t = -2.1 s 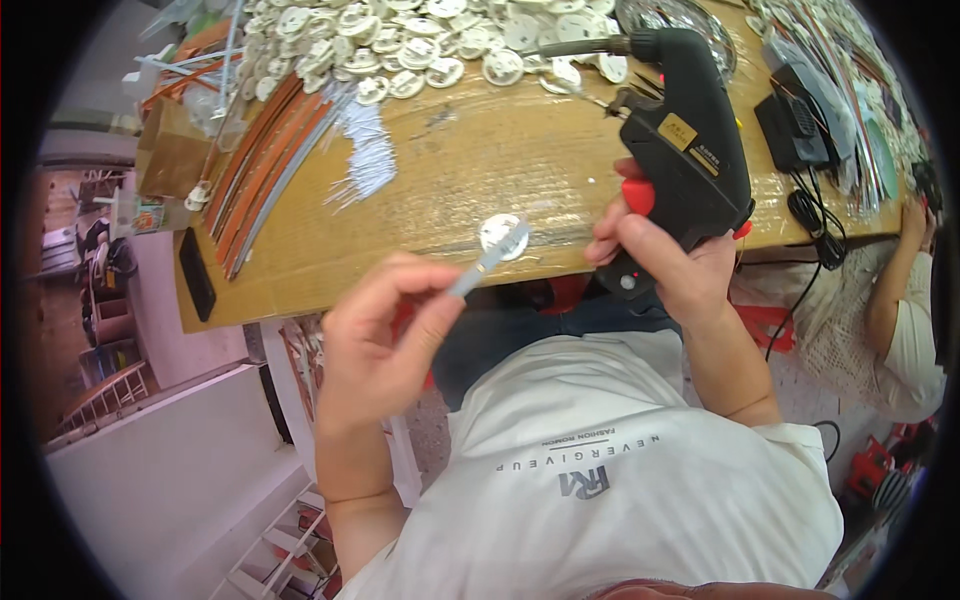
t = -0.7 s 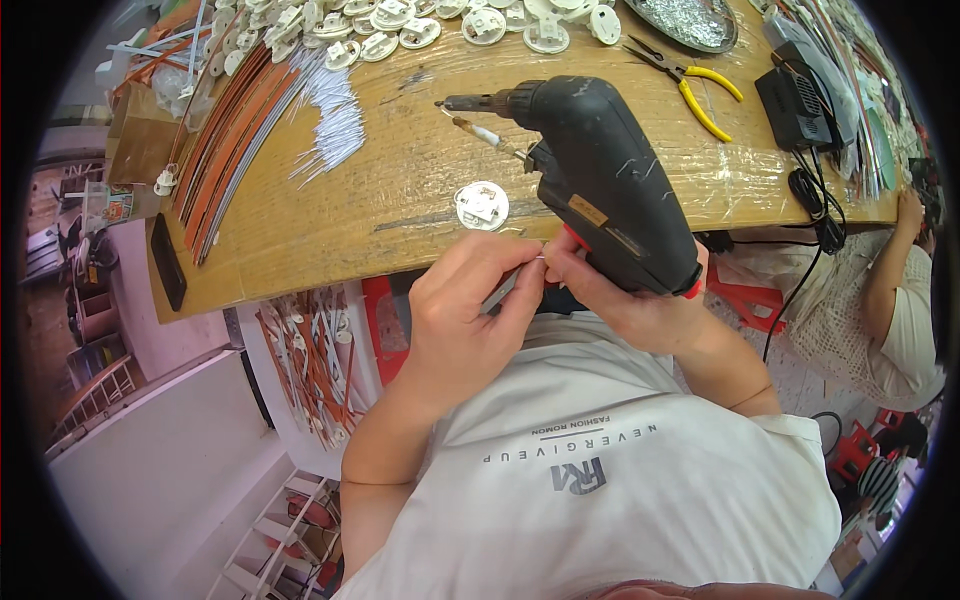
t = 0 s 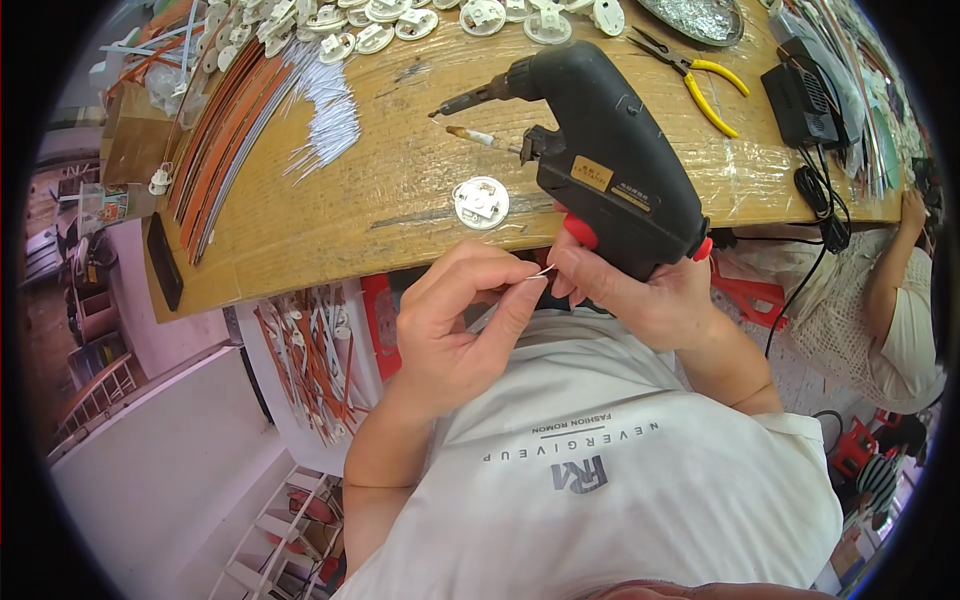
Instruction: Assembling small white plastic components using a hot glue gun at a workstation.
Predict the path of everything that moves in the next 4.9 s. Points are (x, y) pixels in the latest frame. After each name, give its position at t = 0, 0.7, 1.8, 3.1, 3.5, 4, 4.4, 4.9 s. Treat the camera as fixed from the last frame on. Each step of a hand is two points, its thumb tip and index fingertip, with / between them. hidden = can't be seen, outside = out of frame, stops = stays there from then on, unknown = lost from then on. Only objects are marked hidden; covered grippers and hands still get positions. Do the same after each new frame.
black soldering gun with red trigger: (615, 162) (660, 227) (645, 263) (647, 263) (647, 262) (665, 250) (666, 248) (675, 241)
gray flat ribbon cable: (489, 310) (481, 278) (481, 275) (482, 276) (482, 277) (481, 278) (480, 276) (473, 277)
left hand: (531, 289)/(531, 272) (481, 242)/(490, 231) (482, 239)/(488, 232) (489, 236)/(487, 229) unknown
right hand: (567, 259)/(560, 217) (655, 303)/(648, 265) (661, 317)/(643, 279) (663, 317)/(644, 284) (663, 315)/(644, 285) (667, 317)/(652, 279) stops

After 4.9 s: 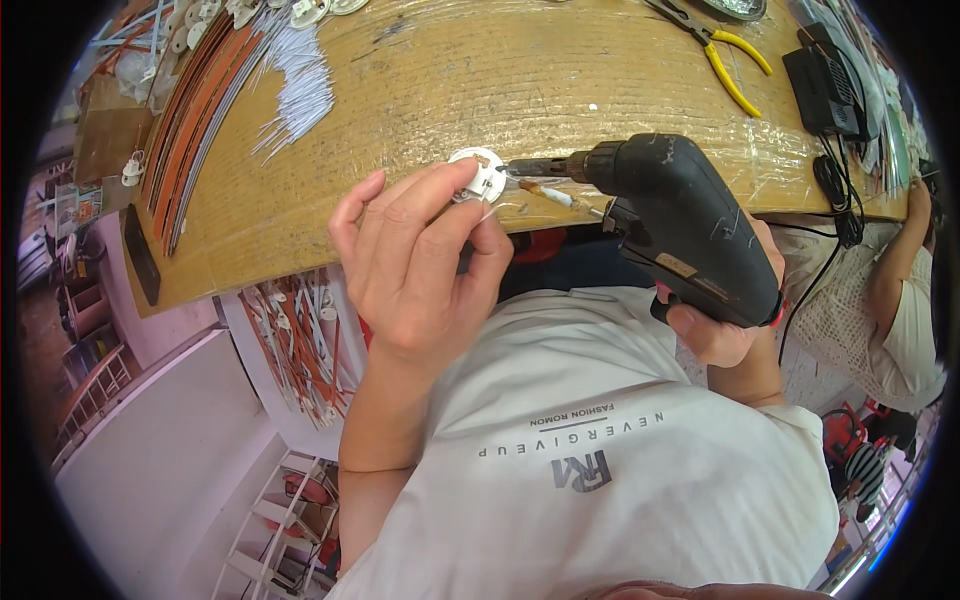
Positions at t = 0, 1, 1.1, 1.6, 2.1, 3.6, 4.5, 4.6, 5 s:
black soldering gun with red trigger: (690, 225) (614, 159) (613, 152) (589, 124) (582, 124) (657, 142) (666, 222) (658, 226) (645, 227)
white round plastic component: (478, 175) (480, 181) (480, 181) (479, 191) stops
gray flat ribbon cable: (465, 261) (433, 273) (431, 271) (439, 253) hidden (462, 281) (476, 291) stops
left hand: (467, 211)/(475, 208) (465, 219)/(466, 215) (465, 221)/(465, 217) (469, 210)/(462, 206) (468, 202)/(462, 196) (460, 196)/(467, 184) (462, 194)/(470, 182) (460, 195)/(472, 181) (457, 195)/(462, 186)
right hand: (675, 310)/(667, 259) (568, 295)/(511, 220) (575, 284)/(516, 215) (561, 238)/(527, 185) (542, 255)/(526, 206) (616, 240)/(628, 230) (648, 320)/(639, 271) (654, 322)/(642, 275) (641, 325)/(634, 298)

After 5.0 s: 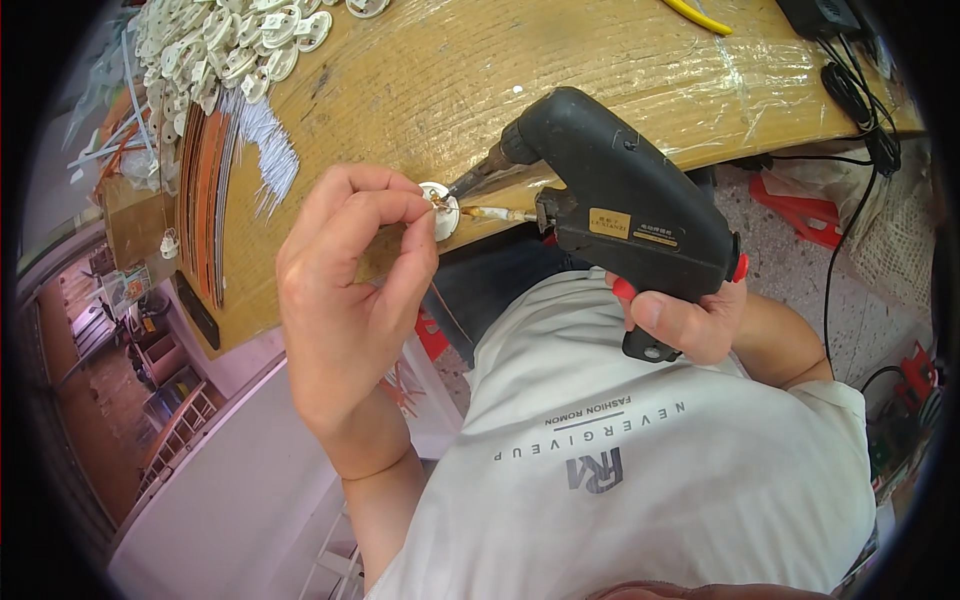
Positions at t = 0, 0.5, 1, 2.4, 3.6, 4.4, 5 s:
black soldering gun with red trigger: (627, 199) (622, 201) (621, 201) (648, 174) (742, 96) outside outside
white round plastic component: (438, 210) (437, 211) (439, 212) (440, 211) (449, 228) (354, 308) hidden
gray flat ribbon cable: (450, 312) (450, 313) (449, 315) (451, 315) (427, 281) hidden hidden
left hand: (416, 219)/(415, 211) (416, 219)/(417, 211) (417, 219)/(414, 212) (422, 216)/(419, 211) (477, 255)/(424, 201) (365, 304)/(352, 309) (343, 344)/(344, 328)
right hand: (640, 310)/(626, 281) (637, 307)/(626, 286) (637, 308)/(629, 291) (657, 297)/(629, 247) (708, 230)/(659, 166) (701, 68)/(624, 34) (652, 73)/(608, 24)

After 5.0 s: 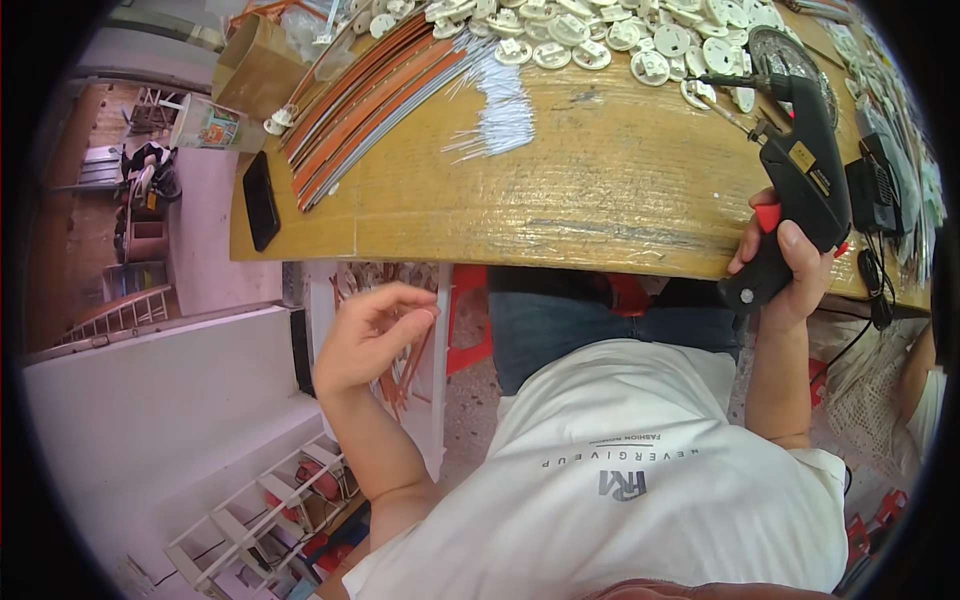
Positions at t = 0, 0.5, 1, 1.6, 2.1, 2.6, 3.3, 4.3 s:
white round plastic component: (513, 51) (509, 53) (557, 118) (595, 189) (599, 226) (615, 222) stops
left hand: (428, 316)/(429, 303) (516, 49)/(499, 36) (545, 97)/(536, 89) (586, 205)/(581, 177) (612, 236)/(589, 217) (594, 235)/(600, 204) (501, 146)/(497, 145) (592, 235)/(592, 234)
right hand: (789, 224)/(766, 183) (774, 226)/(754, 181) (774, 236)/(748, 191) stops

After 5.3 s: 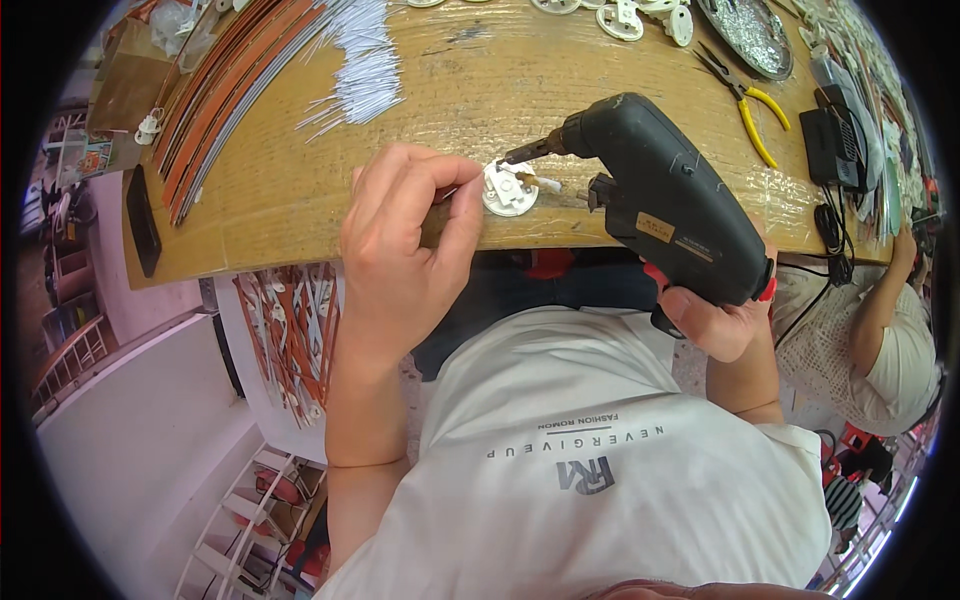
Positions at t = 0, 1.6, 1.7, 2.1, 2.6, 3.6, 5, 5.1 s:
black soldering gun with red trigger: (675, 202) (689, 194) (689, 192) (689, 190) (692, 183) (647, 138) (712, 148) (712, 146)
short thin white wire: (454, 192) (454, 193) (454, 194) (453, 194) (461, 185) (473, 187) hidden hidden
left hand: (473, 188)/(468, 181) (473, 190)/(471, 181) (474, 189)/(470, 182) (474, 189)/(469, 182) (471, 191)/(467, 179) (498, 181)/(496, 161) (487, 175)/(481, 171) (488, 177)/(483, 169)
right hand: (672, 300)/(667, 260) (678, 299)/(671, 260) (679, 297)/(670, 258) (675, 290)/(664, 244) (675, 297)/(673, 199) (617, 267)/(561, 152) (692, 227)/(643, 159) (693, 229)/(644, 160)

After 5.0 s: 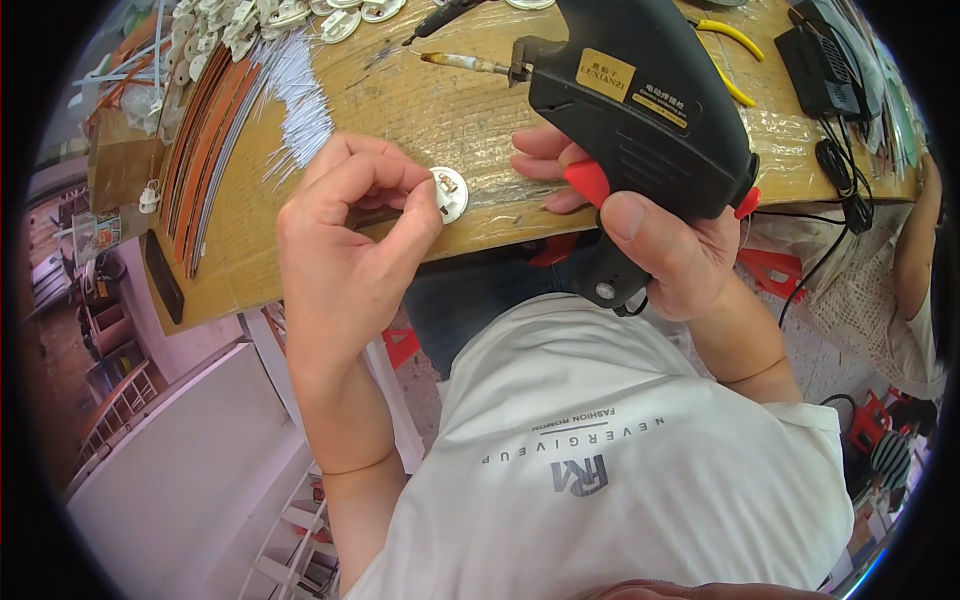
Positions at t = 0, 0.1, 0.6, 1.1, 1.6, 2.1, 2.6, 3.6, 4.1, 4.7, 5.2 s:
black soldering gun with red trigger: (638, 102) (637, 100) (634, 99) (630, 101) (628, 103) (628, 105) (626, 109) (626, 120) (621, 174) (612, 176) (614, 178)
right hand: (626, 202)/(566, 135) (626, 204)/(568, 136) (611, 204)/(563, 131) (612, 207)/(557, 145) (610, 207)/(556, 143) (595, 205)/(568, 126) (589, 207)/(560, 133) (608, 236)/(587, 177) (633, 283)/(596, 210) (628, 286)/(595, 231) (629, 290)/(596, 228)

